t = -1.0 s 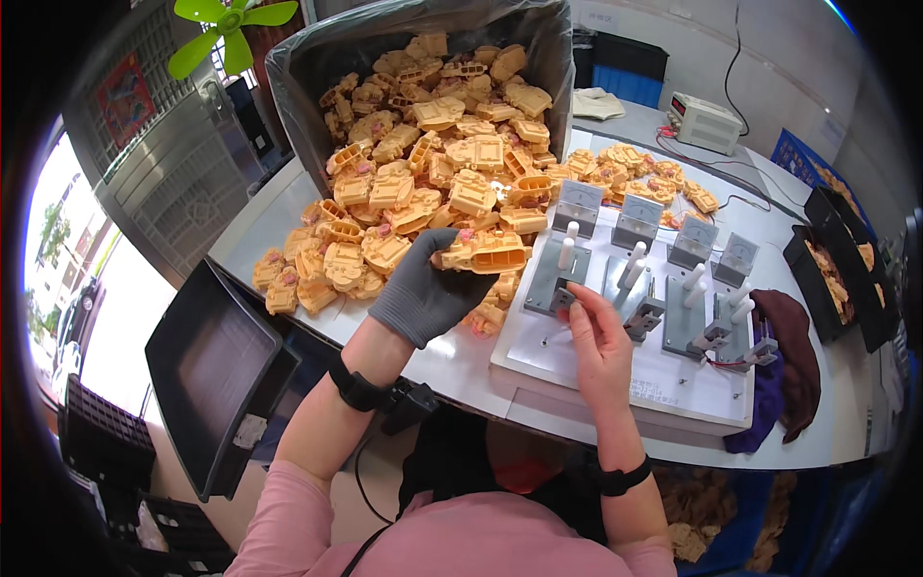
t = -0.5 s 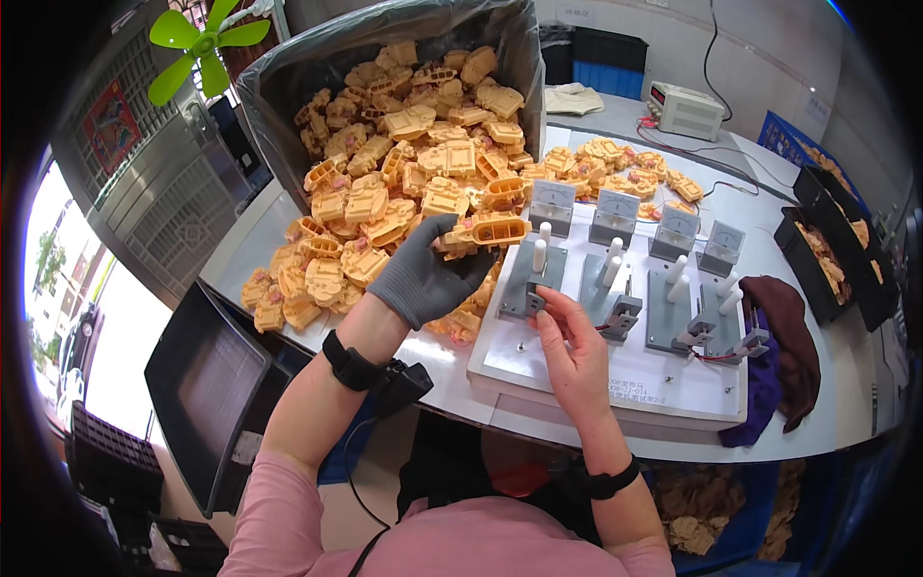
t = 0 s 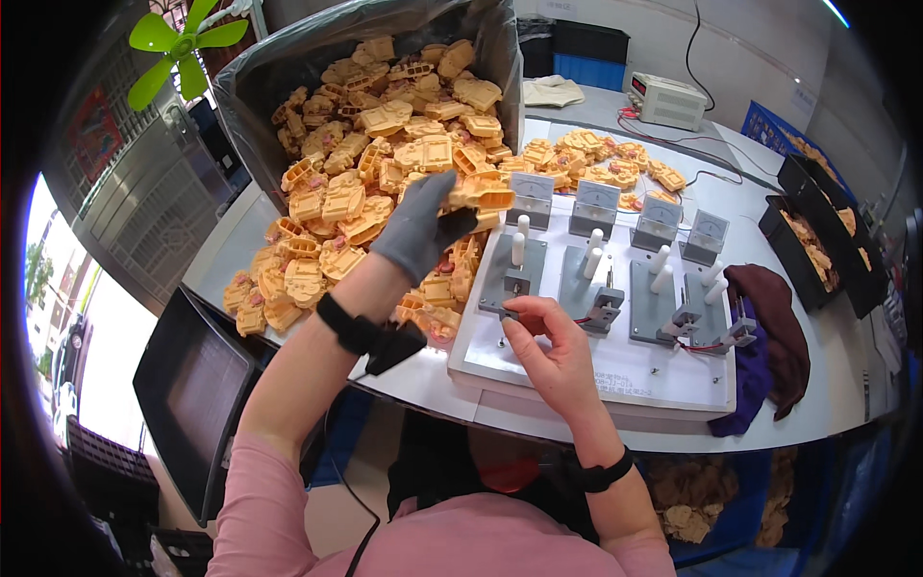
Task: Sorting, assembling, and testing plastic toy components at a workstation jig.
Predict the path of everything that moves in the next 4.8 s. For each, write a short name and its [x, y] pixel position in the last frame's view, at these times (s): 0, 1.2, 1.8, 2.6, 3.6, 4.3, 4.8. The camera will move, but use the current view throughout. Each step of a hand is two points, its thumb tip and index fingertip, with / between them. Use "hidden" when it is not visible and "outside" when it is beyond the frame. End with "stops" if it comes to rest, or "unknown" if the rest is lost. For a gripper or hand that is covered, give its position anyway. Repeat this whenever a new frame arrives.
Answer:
orange plastic toy gearbox: [477, 195] [517, 240] stops
orange plastic toy gearbox: [434, 325] [434, 325] [415, 321] [452, 362] [478, 368] [574, 183] [613, 211]
left hand: [450, 174]/[456, 181] [433, 350]/[439, 297] [420, 339]/[413, 308] [455, 364]/[451, 319] [438, 332]/[478, 336] [581, 167]/[560, 159] [608, 236]/[617, 191]
right hand: [509, 331]/[512, 306] [515, 326]/[523, 316] [521, 327]/[526, 323] [477, 404]/[497, 345] [649, 325]/[658, 301] [598, 344]/[603, 327] [596, 348]/[603, 327]

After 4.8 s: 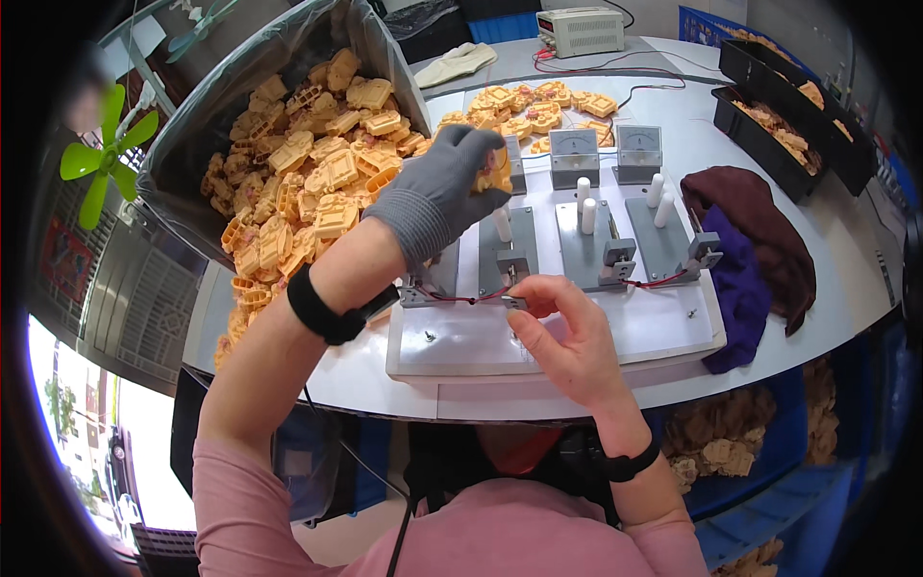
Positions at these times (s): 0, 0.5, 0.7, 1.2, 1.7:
orange plastic toy gearbox: [490, 166] [494, 204] [503, 205] [495, 223] [495, 223]
gray wired contact slider: [515, 301] [515, 300] [515, 301] [504, 286] [504, 286]
left hand: [501, 193]/[493, 142] [489, 219]/[503, 171] [501, 233]/[516, 200] [349, 177]/[359, 147] [271, 168]/[262, 152]
right hand: [513, 321]/[519, 295] [515, 321]/[523, 294] [519, 316]/[525, 291] [527, 340]/[543, 306] [335, 410]/[339, 356]

